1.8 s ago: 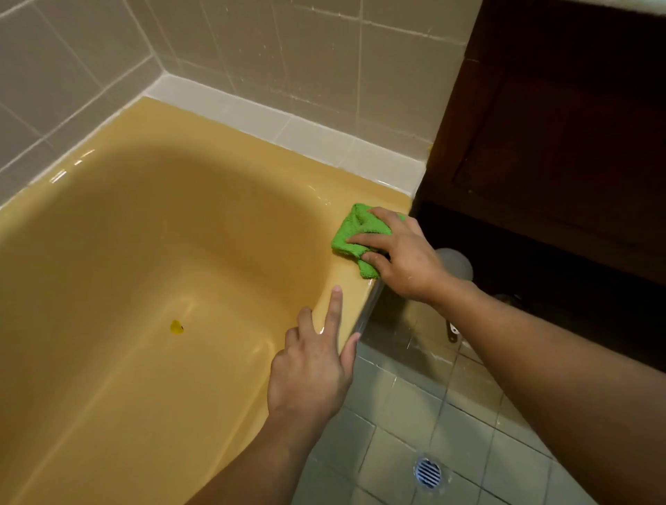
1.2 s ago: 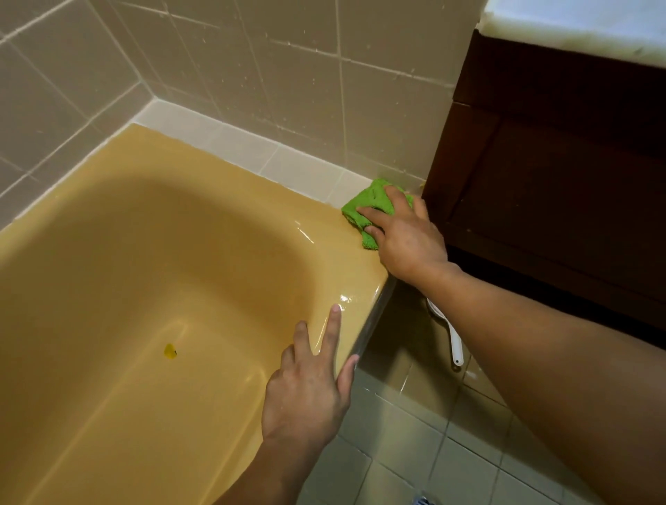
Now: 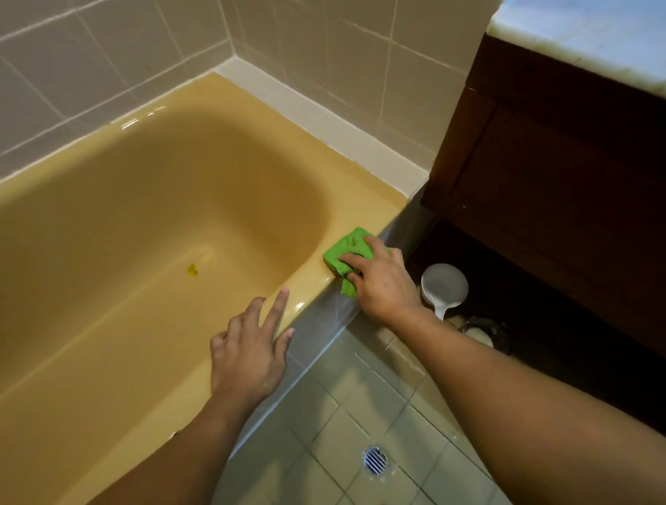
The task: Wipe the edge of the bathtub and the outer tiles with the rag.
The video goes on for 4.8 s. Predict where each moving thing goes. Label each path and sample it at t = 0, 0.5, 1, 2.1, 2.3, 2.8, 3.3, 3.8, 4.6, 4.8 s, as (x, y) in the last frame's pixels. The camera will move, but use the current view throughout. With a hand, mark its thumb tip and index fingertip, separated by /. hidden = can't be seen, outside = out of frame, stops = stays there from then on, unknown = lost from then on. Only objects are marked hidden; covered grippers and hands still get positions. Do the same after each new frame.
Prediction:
green cleaning rag: (349, 256) (343, 287) (333, 295) hidden hidden hidden hidden hidden hidden hidden
left hand: (291, 329)/(281, 288) (283, 334)/(276, 290) (283, 328)/(266, 291) unknown
right hand: (350, 271)/(340, 255) (359, 277)/(350, 245) (349, 290)/(350, 250) unknown

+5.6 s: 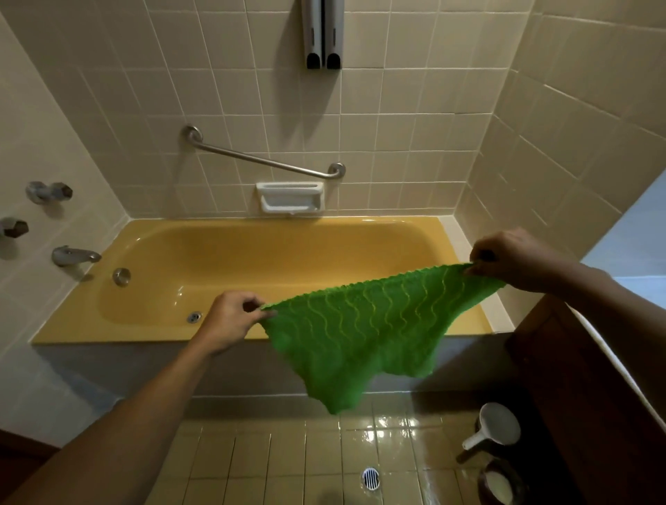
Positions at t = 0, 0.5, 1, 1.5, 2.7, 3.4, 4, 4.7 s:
green cleaning rag: (369, 326) (364, 309) (334, 313) (337, 315) (371, 292) (374, 305) (385, 319) (404, 300)
left hand: (274, 313)/(272, 313) (235, 257)/(238, 256) (349, 233)/(339, 229) (357, 249)/(345, 236) (352, 225)/(343, 230) (308, 295)/(304, 285) (309, 302)/(313, 306) (334, 263)/(344, 277)
right hand: (467, 271)/(473, 267) (478, 265)/(465, 261) (375, 227)/(364, 205) (357, 246)/(333, 230) (395, 212)/(395, 205) (397, 243)/(393, 239) (418, 259)/(414, 257) (449, 242)/(449, 247)

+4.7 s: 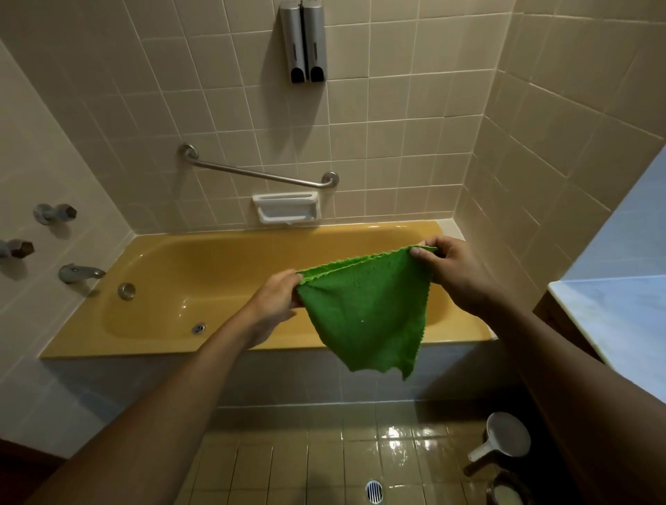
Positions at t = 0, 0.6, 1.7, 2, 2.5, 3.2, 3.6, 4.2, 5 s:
green cleaning rag: (370, 310) (372, 335) (295, 326) (302, 305) (369, 301) (350, 298) (367, 324) (366, 347) (395, 322)
left hand: (301, 275)/(311, 288) (318, 276)/(338, 286) (306, 275)/(302, 272) (295, 308)/(298, 301) (280, 339)/(283, 339) (241, 269)/(246, 269) (336, 293)/(332, 296) (353, 303)/(359, 300) (344, 300)/(334, 307)
right hand: (414, 249)/(415, 255) (412, 274)/(416, 278) (309, 266)/(306, 263) (308, 232)/(306, 234) (415, 202)/(408, 204) (461, 235)/(454, 231) (400, 269)/(400, 267) (366, 319)/(364, 300) (432, 266)/(430, 272)

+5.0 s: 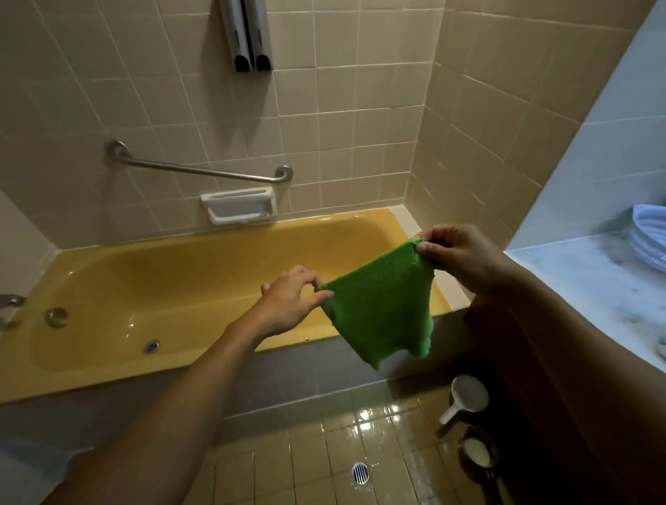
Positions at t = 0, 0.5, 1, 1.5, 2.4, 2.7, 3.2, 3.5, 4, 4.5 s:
green cleaning rag: (385, 305) (366, 295) (357, 307) (362, 303) (329, 304) (352, 326) (384, 368) (399, 368) (404, 360) (395, 348)
left hand: (331, 291)/(321, 299) (324, 272)/(321, 247) (332, 270)/(334, 268) (368, 270)/(368, 266) (318, 295)/(320, 292) (335, 300)/(340, 297) (375, 339)/(379, 339) (397, 337)/(401, 337) (417, 333)/(422, 334) (387, 328)/(398, 324)
right hand: (416, 247)/(412, 254) (429, 258)/(423, 257) (423, 290)/(419, 290) (379, 289)/(390, 287) (337, 277)/(337, 286) (352, 307)/(360, 300) (399, 354)/(401, 353) (413, 362)/(410, 361) (407, 358)/(407, 352) (397, 346)/(396, 334)

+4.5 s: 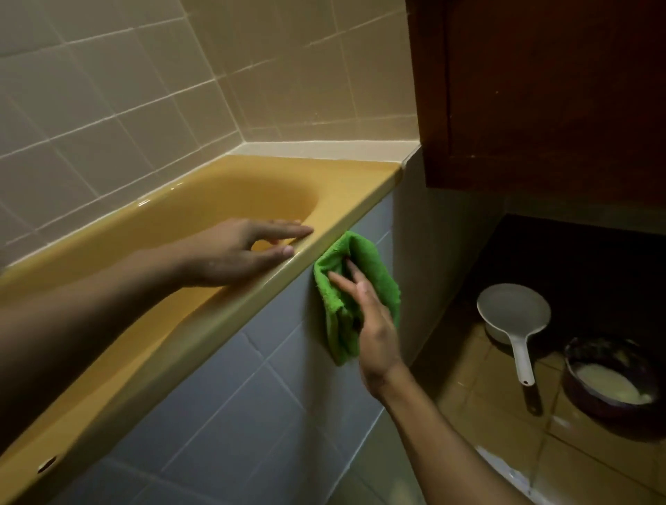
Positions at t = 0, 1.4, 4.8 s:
green cleaning rag: (354, 292) (370, 270) hidden
left hand: (298, 247)/(320, 229) (315, 238)/(337, 213) unknown
right hand: (354, 280)/(336, 263) (352, 240)/(387, 211) unknown

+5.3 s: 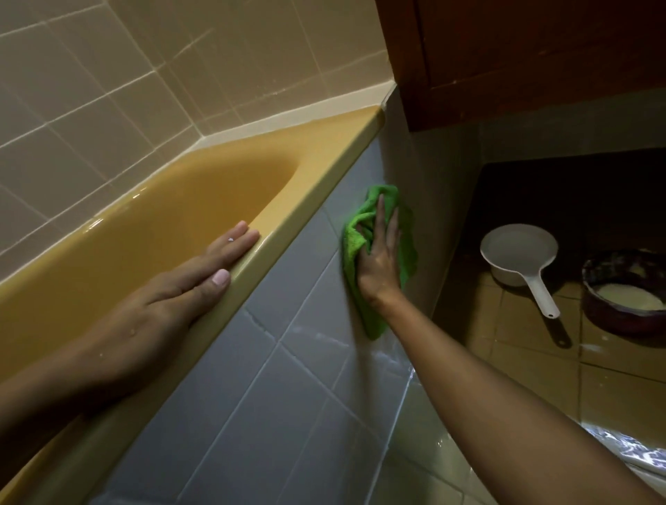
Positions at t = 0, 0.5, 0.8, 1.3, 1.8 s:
green cleaning rag: hidden (381, 333) (350, 333) (366, 270) (388, 366)

